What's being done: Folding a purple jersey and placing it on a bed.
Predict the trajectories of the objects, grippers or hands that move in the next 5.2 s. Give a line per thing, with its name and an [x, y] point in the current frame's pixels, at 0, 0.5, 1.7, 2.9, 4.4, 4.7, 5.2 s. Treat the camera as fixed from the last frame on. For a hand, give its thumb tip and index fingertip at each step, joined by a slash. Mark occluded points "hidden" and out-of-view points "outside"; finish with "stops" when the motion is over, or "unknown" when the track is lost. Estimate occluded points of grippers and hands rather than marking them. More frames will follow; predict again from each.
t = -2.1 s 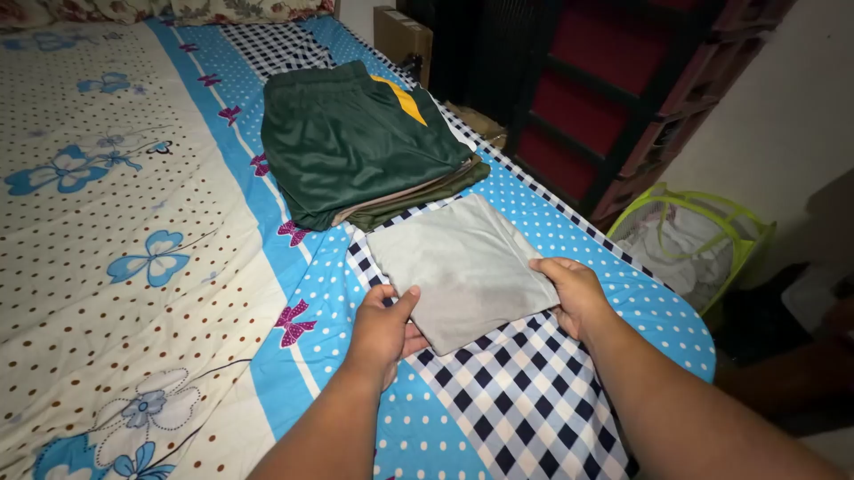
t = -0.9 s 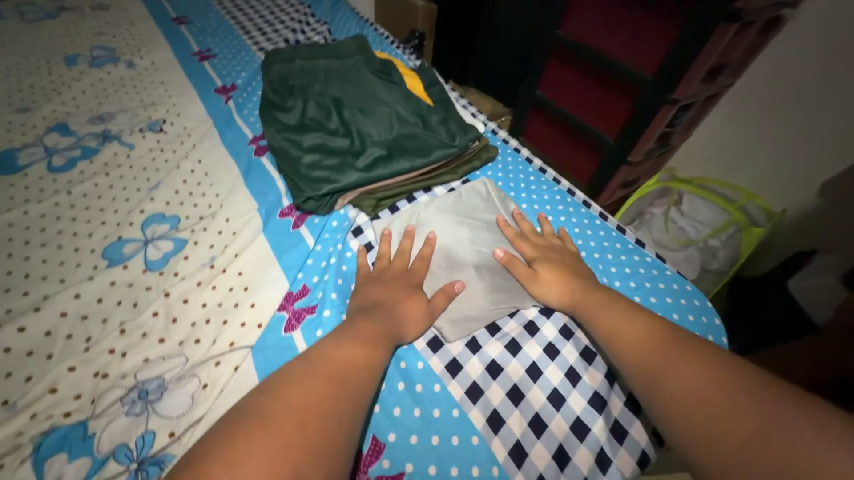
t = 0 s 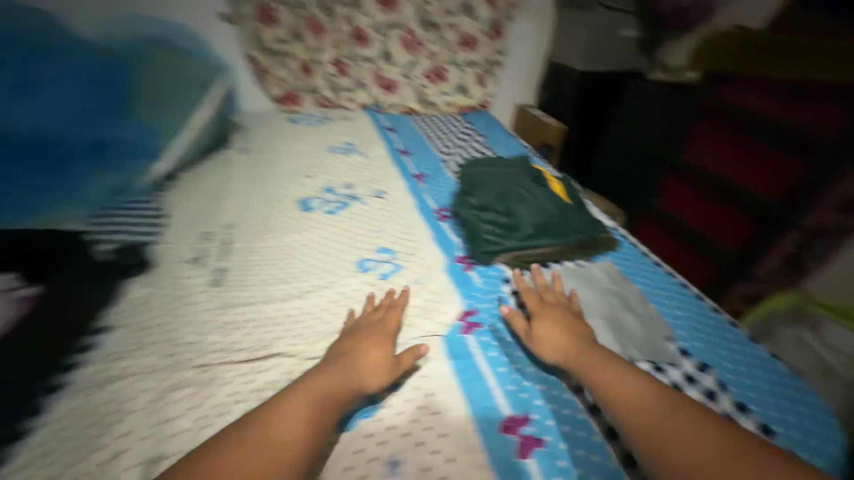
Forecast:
purple number 13 jersey: [11, 300] [11, 300] [27, 310] [251, 244] [452, 150] [492, 171] [370, 197]
left hand: [423, 351]/[401, 288] outside outside outside/[18, 49] outside outside outside
right hand: [503, 312]/[519, 272] [63, 386]/[100, 317] outside [26, 344]/[86, 233] outside outside outside

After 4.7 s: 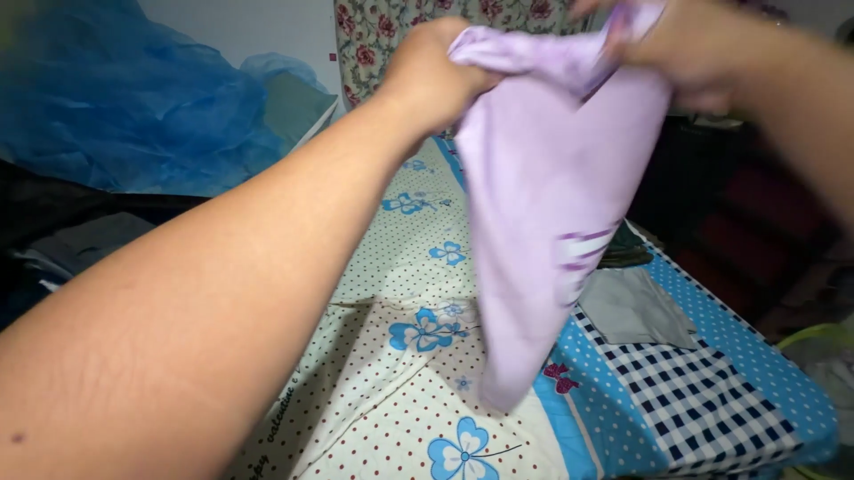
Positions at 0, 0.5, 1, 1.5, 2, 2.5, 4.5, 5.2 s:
purple number 13 jersey: [550, 187] [449, 203] [433, 245] [425, 196] [417, 189] [406, 190] [377, 204] [395, 327]
left hand: [496, 79]/[489, 57] [380, 43]/[388, 52] [354, 158]/[343, 91] [276, 99]/[270, 114] [239, 77]/[222, 104] [230, 86]/[218, 93] [194, 155]/[204, 162] [229, 254]/[225, 244]
right hand: [585, 76]/[574, 53] [536, 55]/[529, 44] [513, 126]/[507, 124] [553, 134]/[560, 102] [591, 108]/[603, 92] [593, 93]/[602, 82] [606, 161]/[594, 155] [542, 237]/[553, 245]

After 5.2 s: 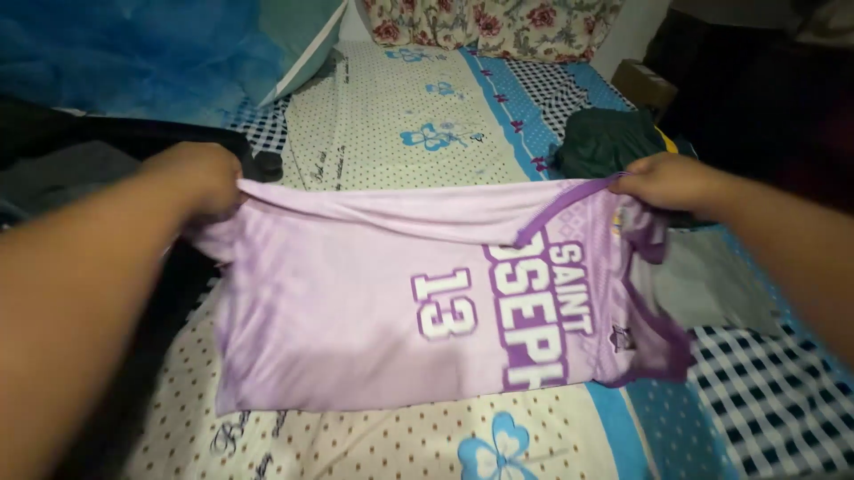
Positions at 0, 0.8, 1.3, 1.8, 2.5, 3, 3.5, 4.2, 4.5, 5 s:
purple number 13 jersey: [434, 293] [407, 153] [418, 246] [413, 254] [418, 254] [415, 276] [398, 242] [414, 223] [415, 228] [426, 248]
left hand: [232, 206]/[227, 192] [227, 144]/[228, 135] [273, 309]/[280, 298] [260, 326]/[259, 316] [243, 352]/[248, 333] [233, 352]/[243, 338] [254, 261]/[244, 258] [294, 276]/[267, 272] [256, 278]/[245, 272] [262, 273]/[248, 278]
right hand: [618, 185]/[629, 194] [621, 160]/[615, 163] [499, 292]/[529, 260] [509, 292]/[510, 276] [515, 313]/[517, 298] [533, 375]/[524, 334] [525, 258]/[533, 266] [549, 273]/[563, 256] [582, 260]/[586, 256] [560, 280]/[567, 263]

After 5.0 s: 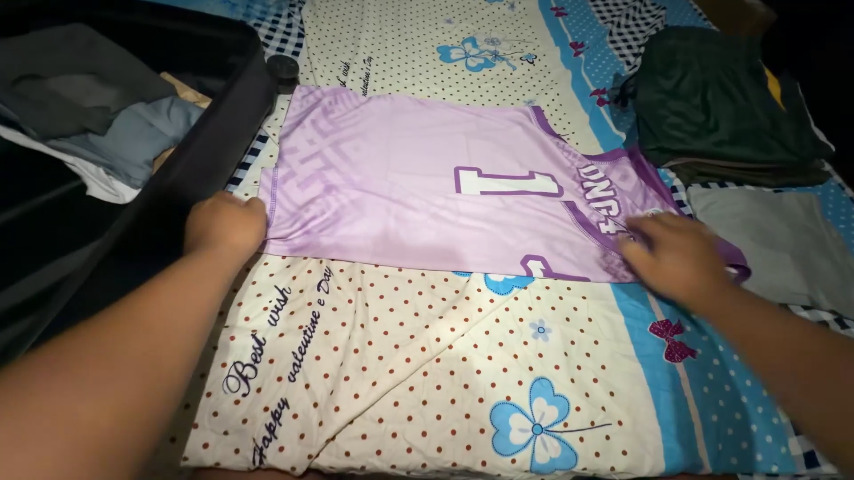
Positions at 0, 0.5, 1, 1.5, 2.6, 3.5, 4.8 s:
purple number 13 jersey: [460, 189] [459, 184] [464, 192] [455, 209] [450, 204] stops
left hand: [257, 204]/[241, 207] [283, 171]/[264, 155] [272, 216]/[240, 210] [237, 245]/[211, 226] [367, 207]/[349, 183] [245, 219]/[229, 216] [542, 208]/[531, 198]
right hand: [622, 244]/[631, 223] [544, 193]/[561, 189] [587, 244]/[619, 237] [647, 276]/[662, 274] [554, 215]/[562, 214] [550, 213]/[564, 212] [721, 255]/[712, 250]

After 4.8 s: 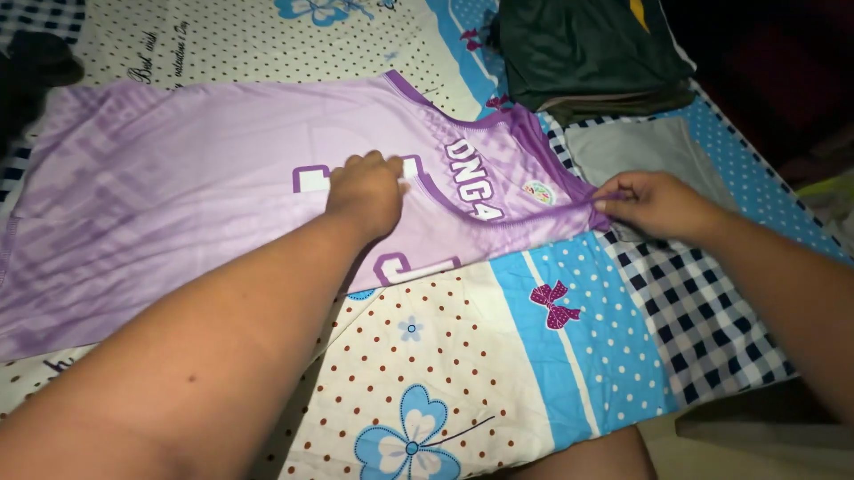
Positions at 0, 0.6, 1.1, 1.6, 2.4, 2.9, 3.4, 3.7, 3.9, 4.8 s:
purple number 13 jersey: [294, 193] [291, 200] [298, 193] [291, 195] [286, 196] [275, 196] [279, 210] [285, 226] [297, 244] [311, 213]
left hand: [402, 185]/[393, 174] [369, 192]/[359, 169] [180, 213]/[175, 200] [58, 228]/[44, 217] [137, 234]/[89, 207] [133, 244]/[91, 210] [108, 343]/[126, 302] [12, 384]/[49, 338] [25, 403]/[47, 373] [244, 179]/[214, 147]
right hand: [598, 206]/[592, 200] [566, 175]/[598, 157] [391, 202]/[380, 178] [381, 183]/[376, 174] [363, 208]/[385, 164] [440, 218]/[453, 173] [526, 242]/[513, 228] [551, 264]/[531, 249] [563, 290]/[545, 269] [532, 134]/[555, 117]

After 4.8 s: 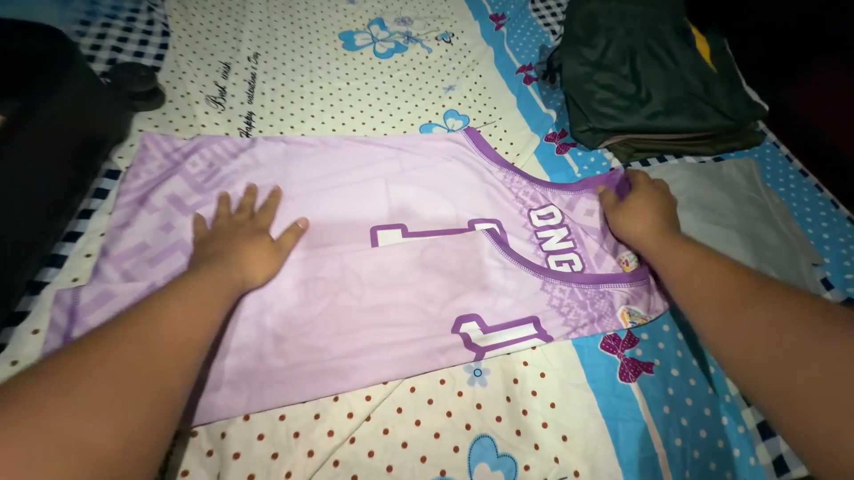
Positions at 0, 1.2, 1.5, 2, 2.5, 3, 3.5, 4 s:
purple number 13 jersey: [367, 260] [374, 264] [372, 262] [359, 265] [350, 290] [372, 330] [392, 320] [394, 301]
left hand: [305, 225]/[275, 188] [195, 165]/[142, 142] [203, 166]/[209, 126] [144, 143]/[159, 137] [86, 235]/[114, 224] [65, 359]/[84, 340] [273, 273]/[263, 222] [364, 310]/[365, 242]
right hand: [602, 187]/[626, 169] [447, 160]/[467, 132] [451, 159]/[470, 128] [458, 142]/[460, 126] [474, 210]/[485, 194] [499, 316]/[498, 293] [598, 234]/[600, 204] [614, 201]/[623, 167]

